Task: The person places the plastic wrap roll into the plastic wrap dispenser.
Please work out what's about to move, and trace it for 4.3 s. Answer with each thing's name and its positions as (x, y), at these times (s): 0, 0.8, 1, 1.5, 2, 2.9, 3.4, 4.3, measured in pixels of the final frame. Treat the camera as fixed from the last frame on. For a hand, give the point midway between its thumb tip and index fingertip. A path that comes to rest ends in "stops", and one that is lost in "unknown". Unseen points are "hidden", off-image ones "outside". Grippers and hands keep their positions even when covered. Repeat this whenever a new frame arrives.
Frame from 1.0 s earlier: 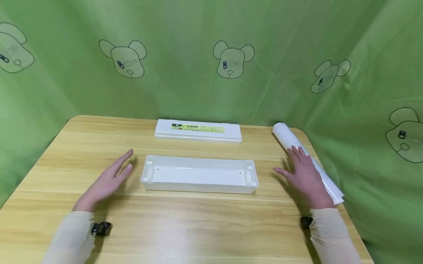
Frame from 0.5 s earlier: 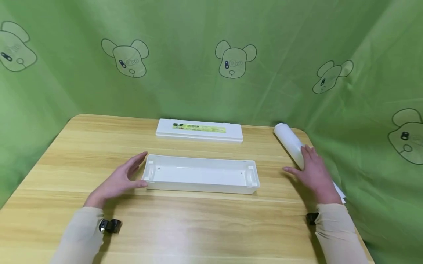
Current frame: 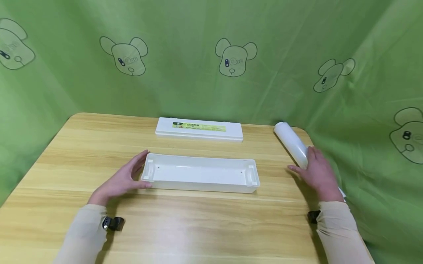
plastic wrap roll: (307, 160) (307, 159) (307, 159) (307, 159) (304, 161) (295, 156) (290, 156) (281, 154)
right hand: (309, 155) (314, 161) (313, 162) (313, 161) (309, 161) (302, 157) (297, 157) (290, 155)

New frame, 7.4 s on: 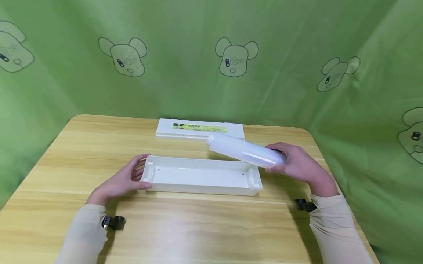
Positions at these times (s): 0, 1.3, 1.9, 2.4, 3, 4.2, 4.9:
plastic wrap roll: (263, 157) (252, 155) (242, 158) (237, 158) (232, 160) (222, 163) (217, 164)
right hand: (274, 158) (264, 157) (255, 160) (251, 160) (246, 161) (236, 163) (231, 164)

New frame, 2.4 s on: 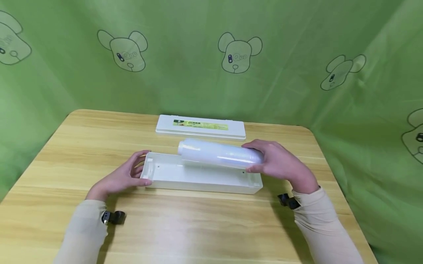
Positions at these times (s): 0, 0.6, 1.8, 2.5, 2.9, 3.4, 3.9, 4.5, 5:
plastic wrap roll: (239, 157) (233, 159) (223, 161) (218, 162) (215, 163) (211, 164) (208, 165) (206, 165) (204, 166)
right hand: (253, 159) (248, 160) (238, 162) (233, 163) (230, 164) (227, 165) (224, 165) (222, 166) (220, 167)

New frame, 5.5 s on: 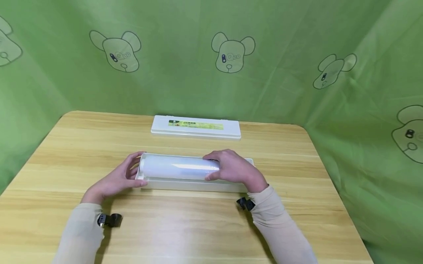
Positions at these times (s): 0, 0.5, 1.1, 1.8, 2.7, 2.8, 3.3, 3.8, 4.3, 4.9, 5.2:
right hand: (214, 169) (215, 170) (215, 171) (214, 171) (216, 170) (217, 169) (229, 157) (247, 150) (255, 138) (255, 133) (254, 131)

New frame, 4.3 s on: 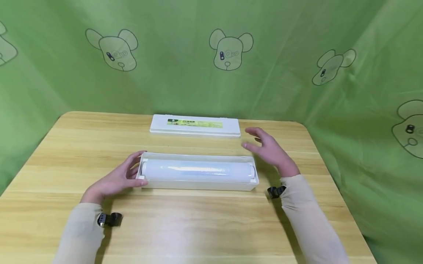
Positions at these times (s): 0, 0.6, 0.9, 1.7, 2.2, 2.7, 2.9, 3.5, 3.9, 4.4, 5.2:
right hand: (254, 136) (254, 131) (254, 129) (245, 127) (242, 128) (242, 130) (243, 130) (244, 131) (245, 132) (247, 132) (252, 131)

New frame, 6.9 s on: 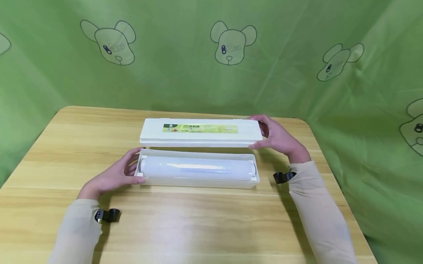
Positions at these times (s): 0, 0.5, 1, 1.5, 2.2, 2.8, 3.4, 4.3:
white dispenser lid with green label: (201, 131) (200, 136) (199, 137) (199, 141) (200, 146) (199, 151) (197, 156) (197, 160)
left hand: (156, 163) (154, 133) (160, 131) (161, 135) (162, 139) (160, 146) unknown
right hand: (260, 134) (259, 138) (260, 140) (262, 144) (262, 149) (261, 155) (259, 159) (259, 163)

